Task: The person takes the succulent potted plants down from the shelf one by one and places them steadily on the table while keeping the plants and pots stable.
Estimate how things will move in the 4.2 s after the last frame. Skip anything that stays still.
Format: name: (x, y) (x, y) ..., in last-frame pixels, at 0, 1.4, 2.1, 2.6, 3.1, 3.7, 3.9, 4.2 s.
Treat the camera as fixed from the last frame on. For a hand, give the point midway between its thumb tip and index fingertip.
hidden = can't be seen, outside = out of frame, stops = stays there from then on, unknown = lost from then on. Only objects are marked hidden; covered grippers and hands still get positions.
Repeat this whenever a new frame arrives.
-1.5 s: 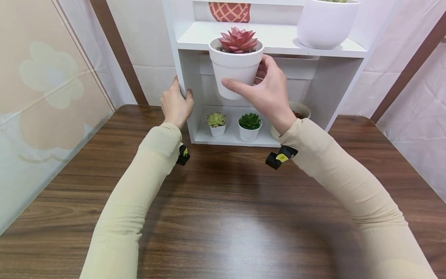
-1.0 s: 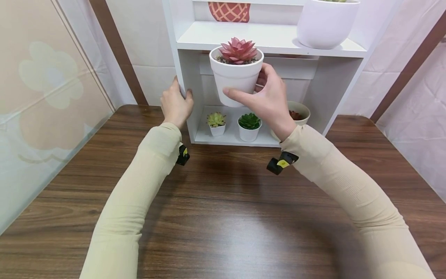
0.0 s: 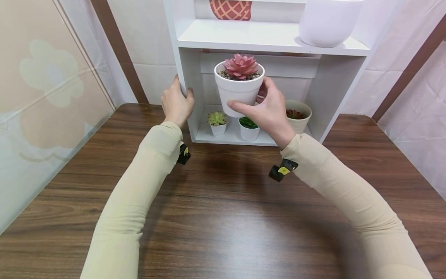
red succulent in tapered white pot: (239, 86) (236, 107) (236, 115) (235, 122) (232, 128) (229, 134) (229, 136) (228, 139)
right hand: (232, 90) (228, 111) (228, 118) (226, 123) (225, 130) (224, 136) (223, 137) (222, 140)

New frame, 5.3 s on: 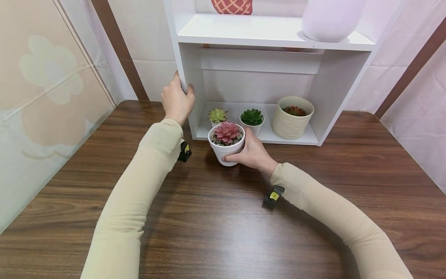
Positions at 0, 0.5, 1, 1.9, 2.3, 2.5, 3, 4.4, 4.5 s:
right hand: (222, 143) (222, 145) (223, 146) (223, 145) (225, 144) (227, 141) (231, 134) (248, 99) (250, 97)

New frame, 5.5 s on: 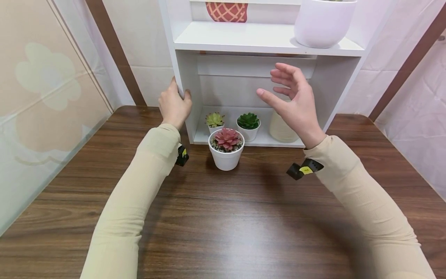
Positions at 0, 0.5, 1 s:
right hand: (258, 80) (270, 66) (291, 49)

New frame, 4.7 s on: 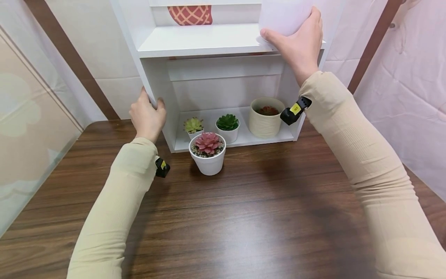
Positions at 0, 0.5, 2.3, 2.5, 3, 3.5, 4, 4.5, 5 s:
light green succulent in wide rounded white pot: (286, 16) (288, 15) (281, 30) (282, 32) (284, 41) (278, 64) (273, 75) (268, 87) (264, 97)
right hand: (276, 19) (278, 18) (271, 34) (272, 38) (274, 49) (270, 69) (266, 81) (261, 93) (257, 102)

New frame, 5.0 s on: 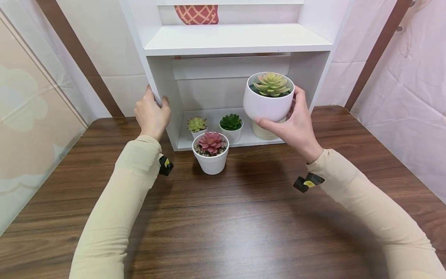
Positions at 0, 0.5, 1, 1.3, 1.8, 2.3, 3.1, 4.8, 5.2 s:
light green succulent in wide rounded white pot: (269, 98) (265, 109) (263, 118) (262, 124) (261, 130) (258, 136) (255, 141) (251, 152) (251, 153)
right hand: (262, 103) (258, 112) (254, 121) (254, 128) (254, 134) (251, 139) (248, 144) (245, 156) (245, 156)

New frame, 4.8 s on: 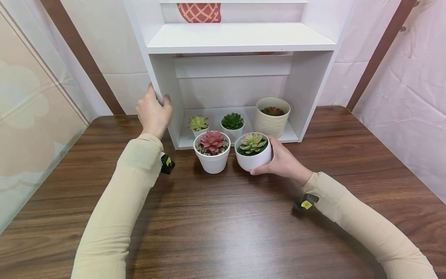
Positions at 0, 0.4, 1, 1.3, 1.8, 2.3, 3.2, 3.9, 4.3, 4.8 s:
right hand: (246, 155) (246, 156) (247, 156) (248, 156) (248, 156) (247, 155) (224, 130) (200, 118) (196, 120) (193, 124)

